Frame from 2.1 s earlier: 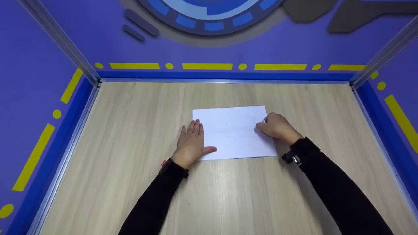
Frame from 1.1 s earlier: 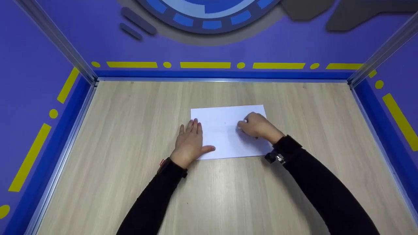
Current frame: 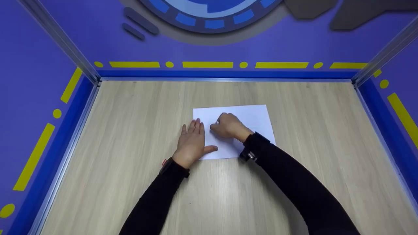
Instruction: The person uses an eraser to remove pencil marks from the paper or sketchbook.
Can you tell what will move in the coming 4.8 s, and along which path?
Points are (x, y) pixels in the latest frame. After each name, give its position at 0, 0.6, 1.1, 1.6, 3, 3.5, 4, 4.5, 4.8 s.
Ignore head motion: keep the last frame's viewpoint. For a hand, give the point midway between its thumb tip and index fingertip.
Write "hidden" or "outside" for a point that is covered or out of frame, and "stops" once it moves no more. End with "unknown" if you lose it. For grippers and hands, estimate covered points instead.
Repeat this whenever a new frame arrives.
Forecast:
small white eraser: (216, 125) (234, 124) (251, 123) (265, 122) (263, 119) (234, 123) (212, 127) (211, 128) (222, 126)
right hand: (218, 131) (238, 130) (255, 129) (268, 129) (264, 127) (234, 131) (214, 133) (214, 135) (224, 134)

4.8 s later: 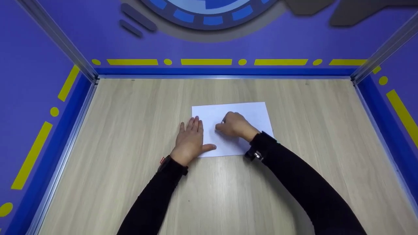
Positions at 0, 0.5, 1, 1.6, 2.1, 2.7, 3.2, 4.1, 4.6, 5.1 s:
small white eraser: (221, 124) (238, 123) (261, 122) (263, 122) (262, 121) (238, 116) (219, 117) (235, 119) (251, 118) (261, 118)
right hand: (223, 132) (242, 130) (263, 129) (265, 130) (263, 128) (241, 123) (220, 125) (240, 125) (255, 124) (265, 124)

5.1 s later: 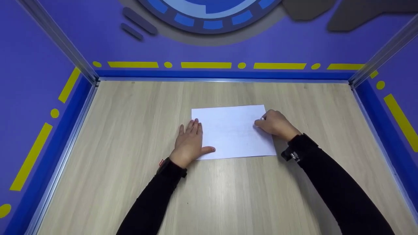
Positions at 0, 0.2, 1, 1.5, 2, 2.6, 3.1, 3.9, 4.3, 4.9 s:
small white eraser: (260, 121) (261, 121) (259, 121) (255, 121) (217, 127) (208, 129) (224, 127) (256, 127) (263, 126) (259, 124)
right hand: (264, 127) (264, 128) (263, 128) (257, 127) (219, 135) (211, 135) (227, 135) (259, 134) (266, 134) (261, 130)

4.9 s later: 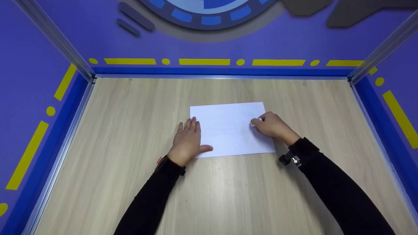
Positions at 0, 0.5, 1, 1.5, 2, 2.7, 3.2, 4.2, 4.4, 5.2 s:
small white eraser: (258, 121) (242, 119) (207, 127) (212, 128) (232, 126) (259, 126) (263, 126) (254, 124) (237, 125) (214, 130)
right hand: (260, 127) (241, 128) (210, 133) (215, 136) (236, 134) (262, 133) (265, 133) (253, 132) (238, 134) (218, 138)

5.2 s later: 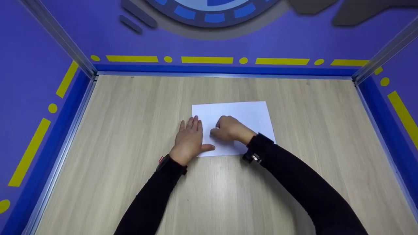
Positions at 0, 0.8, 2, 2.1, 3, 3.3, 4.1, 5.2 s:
small white eraser: (216, 129) (256, 127) (263, 127) (259, 126) (210, 130) (216, 130) (253, 128) (261, 123)
right hand: (220, 137) (259, 134) (261, 136) (257, 135) (213, 137) (219, 138) (257, 136) (261, 131)

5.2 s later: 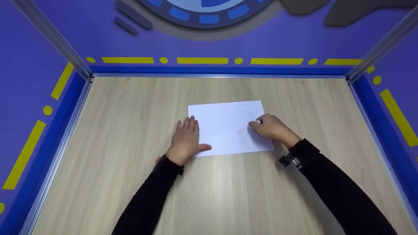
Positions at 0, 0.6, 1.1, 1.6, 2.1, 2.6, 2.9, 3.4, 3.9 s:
small white eraser: (256, 122) (230, 119) (206, 117) (219, 116) (245, 116) (260, 115) (264, 114) (254, 114) (224, 120)
right hand: (257, 130) (230, 127) (209, 123) (221, 122) (249, 122) (263, 122) (267, 121) (254, 123) (227, 126)

